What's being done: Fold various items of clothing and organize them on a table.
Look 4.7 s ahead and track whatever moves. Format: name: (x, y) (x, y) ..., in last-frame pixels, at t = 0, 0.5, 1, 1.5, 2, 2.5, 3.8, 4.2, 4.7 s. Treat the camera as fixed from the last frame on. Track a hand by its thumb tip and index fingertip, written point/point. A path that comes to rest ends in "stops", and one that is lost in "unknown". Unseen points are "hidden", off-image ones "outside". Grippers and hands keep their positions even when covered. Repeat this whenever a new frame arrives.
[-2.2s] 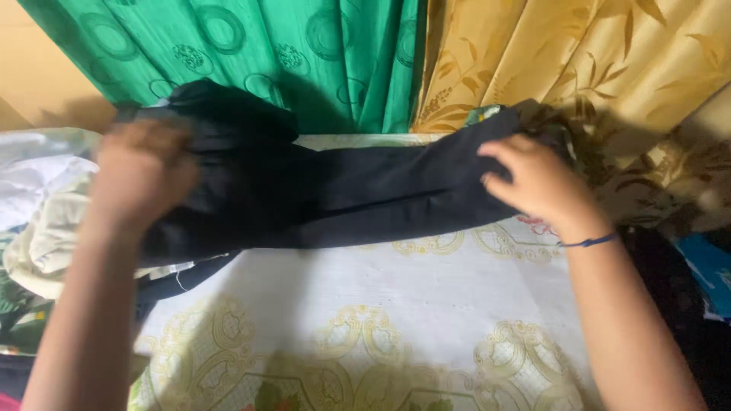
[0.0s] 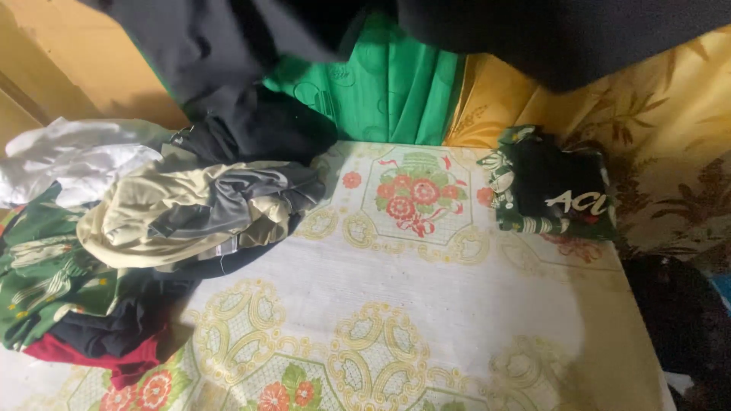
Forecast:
black trousers: hidden (386, 224) (360, 208) (359, 206) (344, 207) (338, 199) (363, 191) stops

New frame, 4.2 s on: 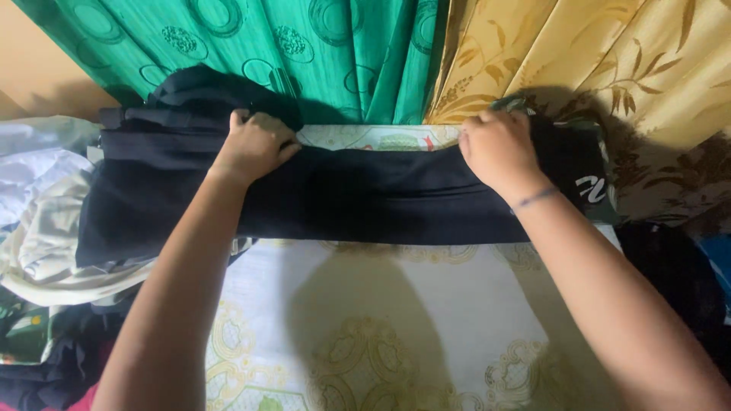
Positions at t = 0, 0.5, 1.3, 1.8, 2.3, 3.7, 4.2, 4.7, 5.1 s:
black trousers: (331, 192) (335, 187) (325, 186) (315, 181) (272, 174) (275, 190) (270, 182) (279, 188) (390, 181)
left hand: (296, 147)/(291, 140) (295, 138)/(284, 131) (457, 250)/(466, 209) (446, 221)/(457, 195) (352, 157)/(361, 165) (381, 203)/(368, 164) (332, 242)/(330, 189) (355, 246)/(348, 187) (450, 245)/(451, 180)
right hand: (465, 133)/(472, 136) (501, 131)/(495, 121) (561, 209)/(591, 217) (530, 168)/(550, 133) (357, 220)/(350, 184) (389, 201)/(385, 177) (424, 186)/(435, 195) (430, 164)/(419, 160) (567, 106)/(551, 91)

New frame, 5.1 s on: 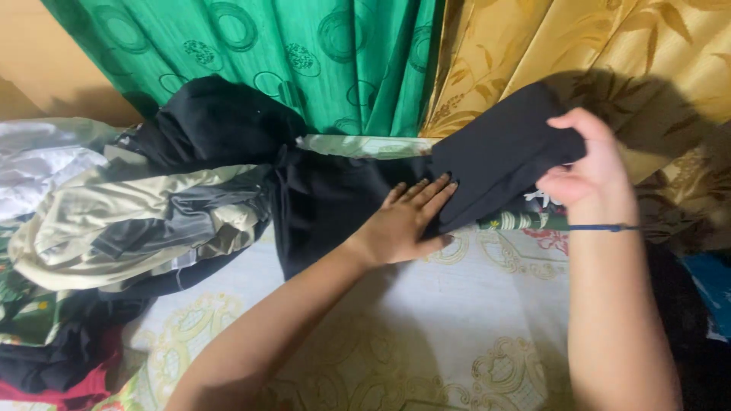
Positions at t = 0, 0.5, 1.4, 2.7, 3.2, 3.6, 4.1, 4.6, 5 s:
black trousers: (394, 183) (385, 201) (342, 202) (359, 200) (348, 204) (355, 202) (351, 200) (355, 199) (361, 203)
left hand: (447, 244)/(450, 184) (349, 170)/(377, 170) (300, 201)/(295, 215) (310, 158)/(301, 156) (309, 160)/(305, 157) (310, 159)/(305, 155) (309, 160)/(305, 156) (298, 160)/(271, 186) (313, 195)/(282, 222)
right hand: (556, 121)/(543, 107) (428, 141)/(431, 144) (364, 196)/(365, 166) (382, 172)/(374, 164) (358, 203)/(357, 199) (380, 163)/(368, 159) (382, 161)/(372, 159) (404, 150)/(426, 83) (396, 172)/(388, 152)

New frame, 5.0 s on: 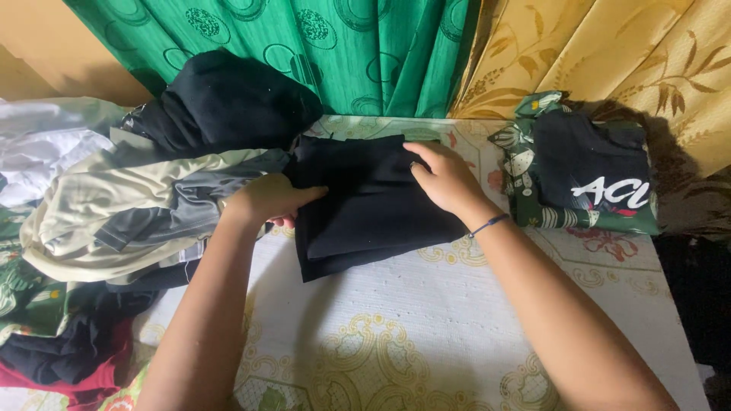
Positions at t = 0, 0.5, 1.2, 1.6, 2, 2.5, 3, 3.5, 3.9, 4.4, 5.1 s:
black trousers: (375, 205) (386, 203) (513, 162) (481, 160) (474, 179) (422, 191) (415, 183) stops
cream and gray shirt: (143, 215) (143, 215) (143, 215) (143, 215) (143, 215) (143, 215) (129, 206) (123, 217) (171, 203) (189, 139) (134, 242)
left hand: (322, 192)/(289, 220) (318, 184)/(310, 181) (487, 95)/(474, 58) (387, 164)/(386, 143) (381, 165)/(366, 138) (375, 196)/(386, 163) (247, 172)/(234, 144) (252, 178)/(245, 151) (130, 203)/(116, 159) (14, 125)/(13, 116) (236, 186)/(226, 158)
right hand: (413, 166)/(405, 144) (415, 166)/(409, 145) (520, 59)/(474, 75) (491, 130)/(519, 88) (499, 131)/(527, 102) (415, 165)/(420, 131) (381, 149)/(383, 127) (263, 178)/(254, 148) (275, 153)/(276, 147) (375, 16)/(373, 22) (231, 163)/(218, 125)

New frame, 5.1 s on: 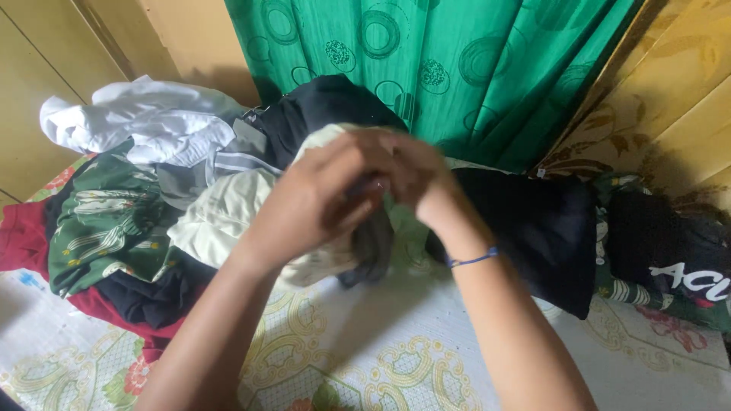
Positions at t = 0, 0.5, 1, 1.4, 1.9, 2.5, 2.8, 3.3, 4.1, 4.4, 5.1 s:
cream and gray shirt: (274, 223) (412, 169) (446, 178) (376, 169) (399, 132) (359, 204) (379, 222) (259, 121) (394, 155) (386, 157) (364, 115)
left hand: (386, 200)/(389, 176) (343, 208)/(347, 186) (422, 211)/(421, 187) (273, 103)/(283, 107) (199, 78)/(232, 78) (254, 120)/(260, 93) (388, 202)/(389, 159) (182, 72)/(224, 42) (255, 152)/(276, 169) (182, 92)/(230, 66) (24, 75)/(54, 36)
right hand: (361, 178)/(364, 145) (520, 97)/(515, 80) (514, 101)/(509, 73) (516, 103)/(502, 88) (677, 65)/(671, 59) (491, 126)/(476, 117) (388, 174)/(375, 172) (310, 214)/(329, 202) (492, 131)/(509, 107) (564, 99)/(571, 100) (624, 90)/(625, 91)

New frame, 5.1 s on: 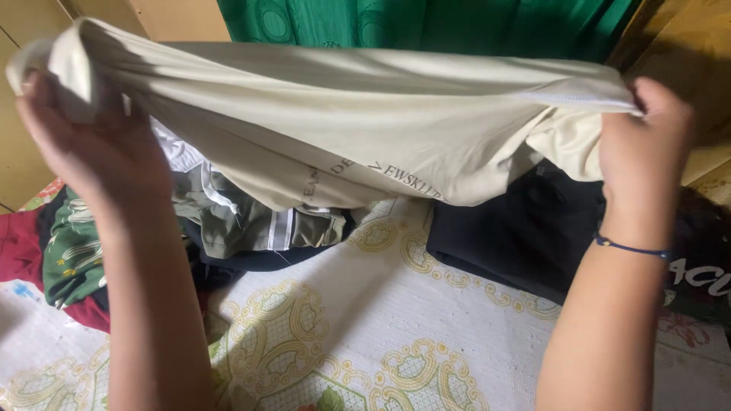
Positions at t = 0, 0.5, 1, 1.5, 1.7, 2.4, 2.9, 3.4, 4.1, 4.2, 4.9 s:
cream and gray shirt: (360, 120) (360, 163) (358, 202) (368, 221) (382, 223) (395, 217) (394, 218) (383, 225) stops
left hand: (27, 91)/(55, 53) (21, 83)/(48, 51) (105, 78)/(97, 54) (285, 156)/(312, 128) (290, 205)/(328, 165) (313, 165)/(325, 126) (341, 180)/(364, 172) (393, 186)/(387, 181) (361, 159)/(371, 158) (344, 147)/(357, 152) (384, 176)/(390, 177)
right hand: (610, 90)/(611, 90) (573, 147)/(576, 135) (675, 83)/(684, 76) (549, 118)/(543, 111) (704, 117)/(637, 141) (545, 104)/(572, 76) (555, 89)/(556, 83) (405, 183)/(398, 178) (399, 170)/(402, 174) (399, 168)/(403, 171) (400, 169)/(402, 166)

